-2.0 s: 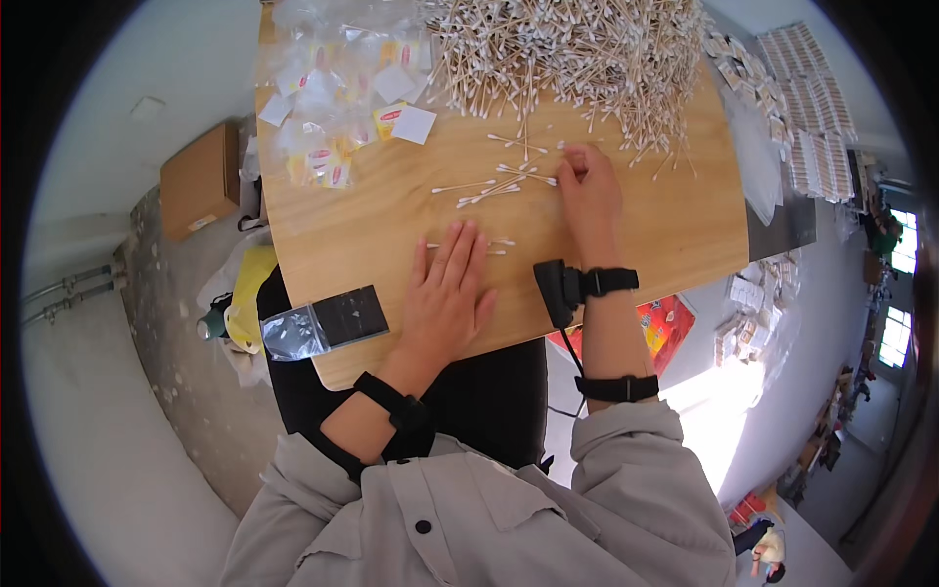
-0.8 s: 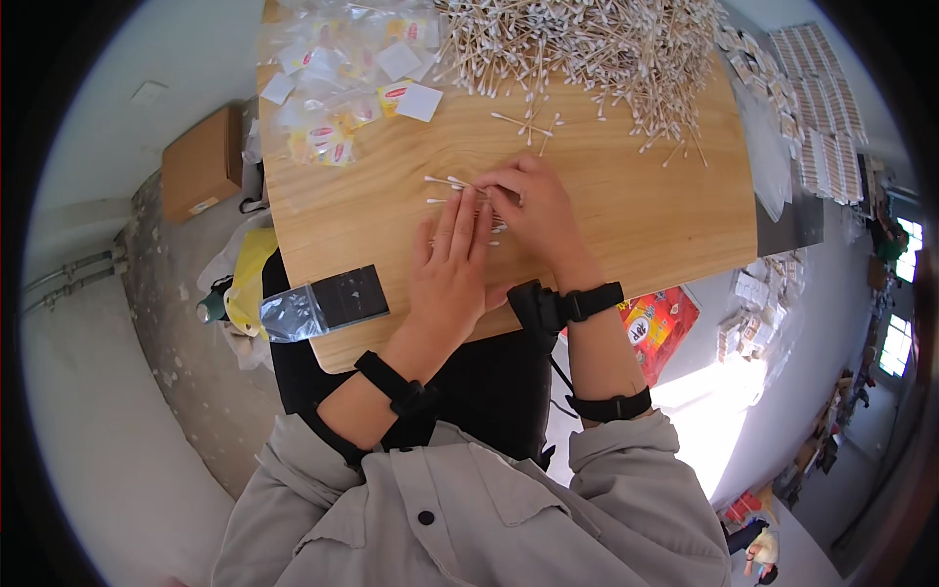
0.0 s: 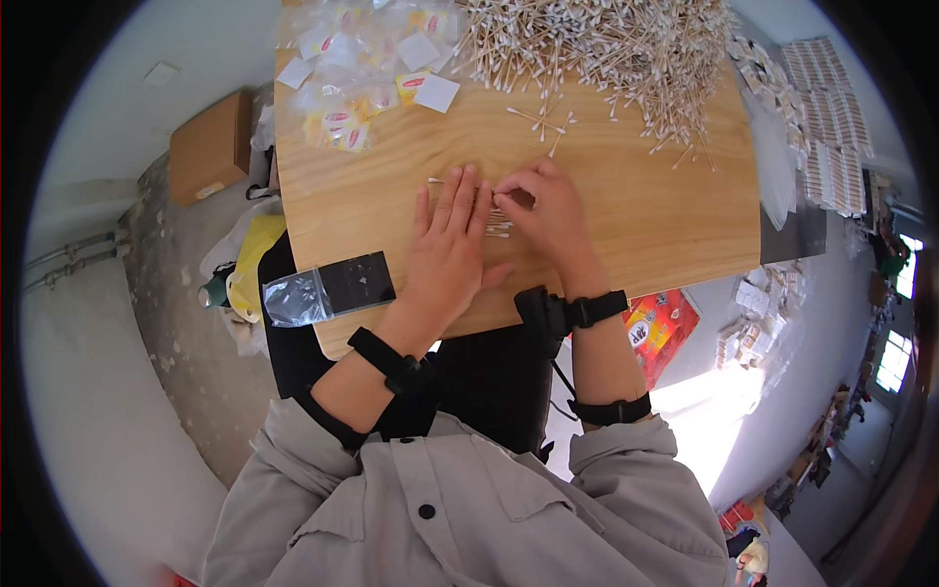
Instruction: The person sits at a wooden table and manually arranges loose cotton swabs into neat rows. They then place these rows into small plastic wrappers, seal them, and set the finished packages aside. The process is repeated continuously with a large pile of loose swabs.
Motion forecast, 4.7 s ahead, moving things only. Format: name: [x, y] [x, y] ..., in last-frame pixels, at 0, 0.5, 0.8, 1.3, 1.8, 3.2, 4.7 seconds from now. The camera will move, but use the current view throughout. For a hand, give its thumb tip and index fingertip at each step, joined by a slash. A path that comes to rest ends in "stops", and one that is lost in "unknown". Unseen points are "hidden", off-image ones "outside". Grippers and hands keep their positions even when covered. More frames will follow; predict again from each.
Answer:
row of cotton swabs: [494, 217] [502, 236] [505, 237] [509, 228] [494, 227] stops
left hand: [505, 263]/[484, 183] [515, 281]/[492, 196] [516, 284]/[493, 197] [517, 278]/[498, 183] [503, 274]/[463, 184] [491, 281]/[470, 195] [501, 276]/[479, 190]
right hand: [498, 199]/[502, 192] [538, 126]/[556, 116] [515, 174]/[516, 166] [528, 176]/[524, 163] [520, 183]/[521, 174] [513, 188]/[513, 181] [504, 258]/[504, 244]

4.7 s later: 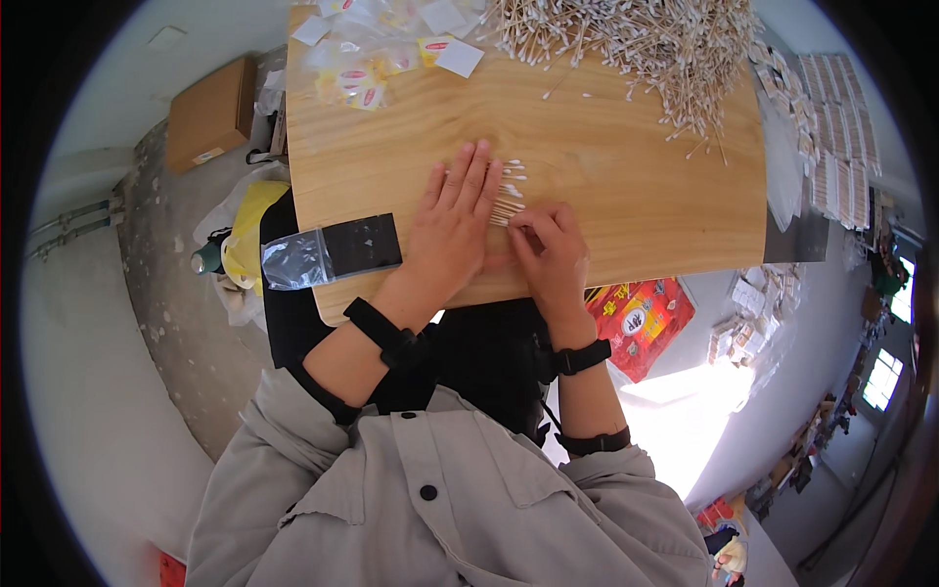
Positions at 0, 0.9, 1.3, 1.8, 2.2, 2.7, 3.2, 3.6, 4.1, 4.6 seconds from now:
row of cotton swabs: [505, 195] [483, 196] [480, 196] [486, 195] [485, 196] [493, 201] [446, 214] [389, 236] stops
few cotton swabs: hidden hidden hidden hidden hidden [497, 159] [514, 133] stops
left hand: [510, 247]/[494, 158] [483, 251]/[437, 155] [468, 235]/[428, 146] [488, 243]/[435, 155] [493, 253]/[451, 162] unknown
right hand: [514, 229]/[516, 214] [537, 181]/[535, 149] [555, 187]/[549, 162] [545, 180]/[542, 149] [537, 165]/[546, 144] [514, 156]/[517, 143] [466, 182]/[453, 155] [433, 180]/[410, 162] [431, 187]/[445, 155] [414, 193]/[406, 152]

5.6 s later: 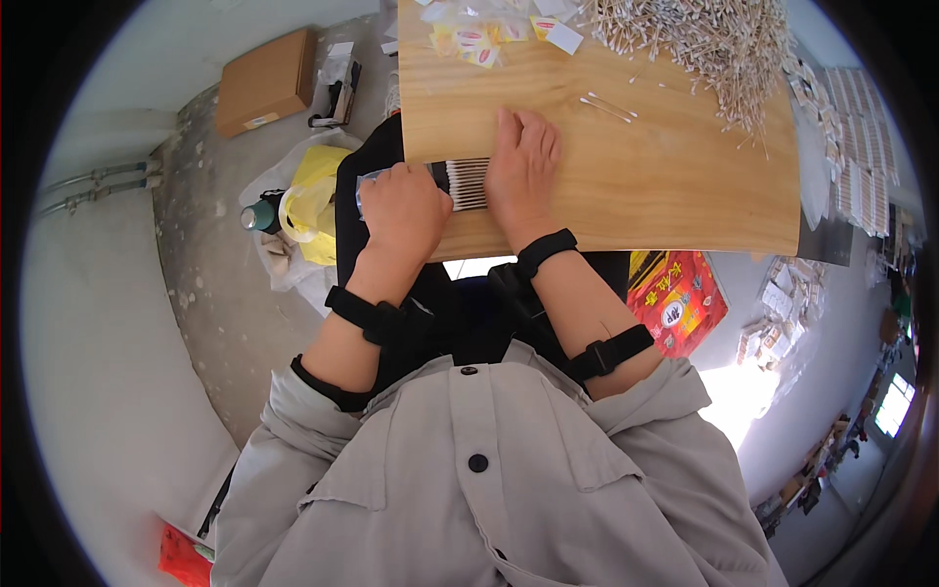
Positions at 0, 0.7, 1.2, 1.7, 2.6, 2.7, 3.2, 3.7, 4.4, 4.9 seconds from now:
row of cotton swabs: [468, 183] [465, 183] [466, 184] [465, 185] [450, 186] [448, 187] [434, 185] [431, 189] [450, 185] [449, 185]
flat black plate: [445, 183] [445, 183] [445, 183] [445, 183] [445, 183] [445, 183] [445, 183] [440, 189] [483, 178] [480, 177]
left hand: [438, 198]/[415, 190] [427, 196]/[414, 191] [428, 194]/[417, 200] [430, 194]/[419, 202] [431, 194]/[422, 202] [430, 194]/[422, 202] [420, 191]/[406, 183] [396, 168]/[397, 172] [411, 201]/[408, 201] [414, 205]/[413, 206]
right hand: [501, 141]/[503, 111] [500, 142]/[500, 112] [499, 140]/[500, 112] [498, 142]/[498, 112] [475, 141]/[476, 112] [474, 141]/[475, 112] [457, 140]/[459, 112] [463, 143]/[460, 111] [498, 195]/[512, 168] [492, 203]/[504, 174]

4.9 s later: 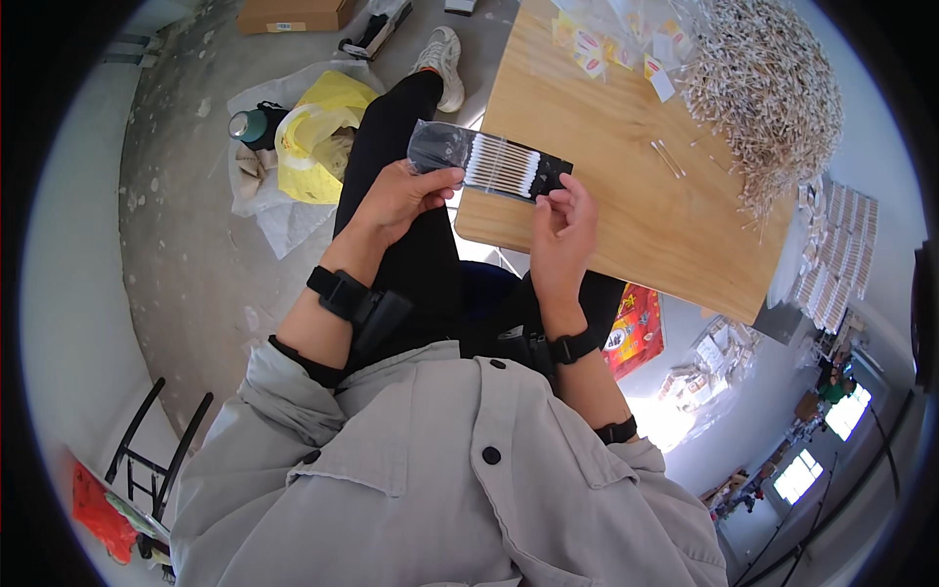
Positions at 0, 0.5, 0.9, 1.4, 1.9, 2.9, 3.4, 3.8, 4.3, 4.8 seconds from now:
row of cotton swabs: [502, 166] [501, 166] [497, 169] [499, 170] [499, 160] [499, 160] [489, 164] [486, 163] [500, 167] [477, 163]
yellow and white label card: [662, 85] [662, 85] [662, 85] [660, 87] [550, 184] [515, 184] [517, 172] [502, 170] [501, 170] [477, 165]
left hand: [462, 172]/[456, 172] [461, 175]/[455, 177] [446, 164]/[444, 159] [433, 154]/[441, 149] [429, 140]/[408, 109] [474, 188]/[461, 183] [433, 152]/[431, 147] [436, 152]/[434, 149] [445, 123]/[450, 141] [447, 127]/[446, 148]
right hand: [541, 201]/[562, 178] [540, 200]/[556, 174] [541, 166]/[568, 147] [659, 103]/[670, 94] [561, 184]/[560, 169] [528, 192]/[531, 187] [525, 183]/[536, 182] [511, 176]/[526, 175] [556, 156]/[563, 132] [522, 149]/[533, 122]

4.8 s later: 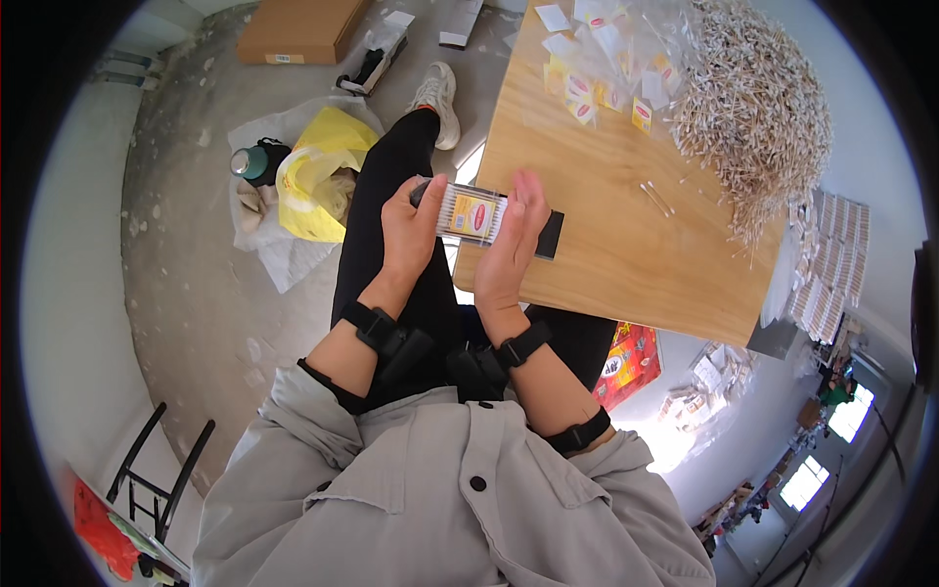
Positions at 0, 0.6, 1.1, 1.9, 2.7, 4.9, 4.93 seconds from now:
few cotton swabs: [657, 198] [659, 199] [640, 230] hidden [642, 235] stops
left hand: [443, 179]/[443, 198] [443, 206]/[435, 177] [602, 270]/[614, 213] unknown
right hand: [515, 203]/[525, 173] [649, 217]/[672, 204] [652, 198]/[664, 189] [694, 185]/[713, 179] [694, 180]/[709, 174] [694, 182]/[703, 177] [690, 180]/[699, 173]

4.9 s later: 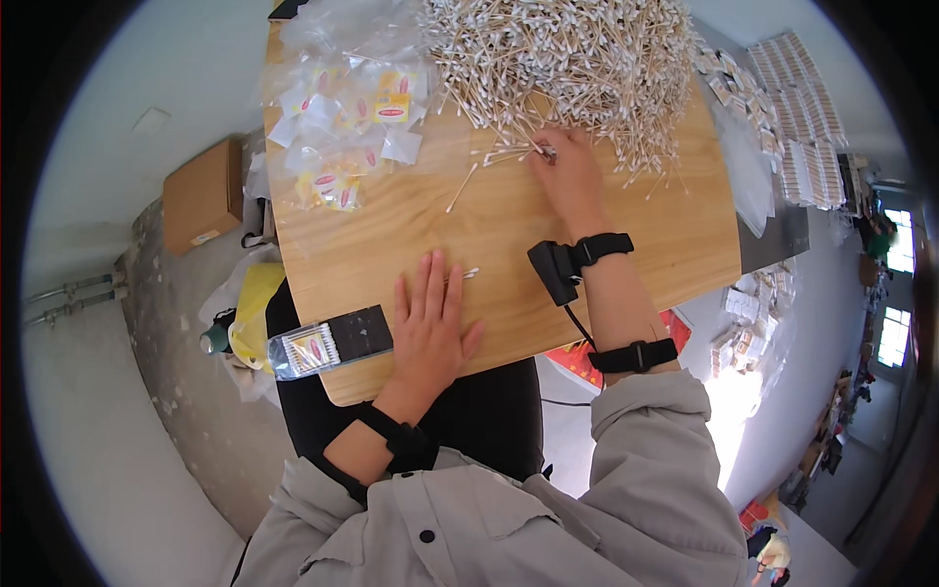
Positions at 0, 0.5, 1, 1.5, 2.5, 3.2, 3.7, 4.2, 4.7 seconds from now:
few cotton swabs: [468, 273] [462, 274] [465, 296] [477, 303] stops
small bunch of cotton swabs: [514, 148] [469, 219] [493, 192] [456, 227] [475, 249] [482, 255] [484, 252] [473, 261] [475, 254]
left hand: [477, 323]/[455, 265] [478, 318]/[453, 260] [466, 339]/[453, 281] [489, 330]/[464, 273] [494, 315]/[453, 238] [487, 317]/[457, 245] [487, 317]/[460, 252] [484, 322]/[448, 246] [489, 324]/[453, 240]
right hand: [533, 156]/[538, 141] [479, 225]/[477, 215] [519, 172]/[527, 143] [469, 232]/[469, 221] [497, 265]/[495, 250] [494, 237]/[494, 226] [509, 250]/[511, 239] [518, 246]/[520, 232] [513, 228]/[514, 220]

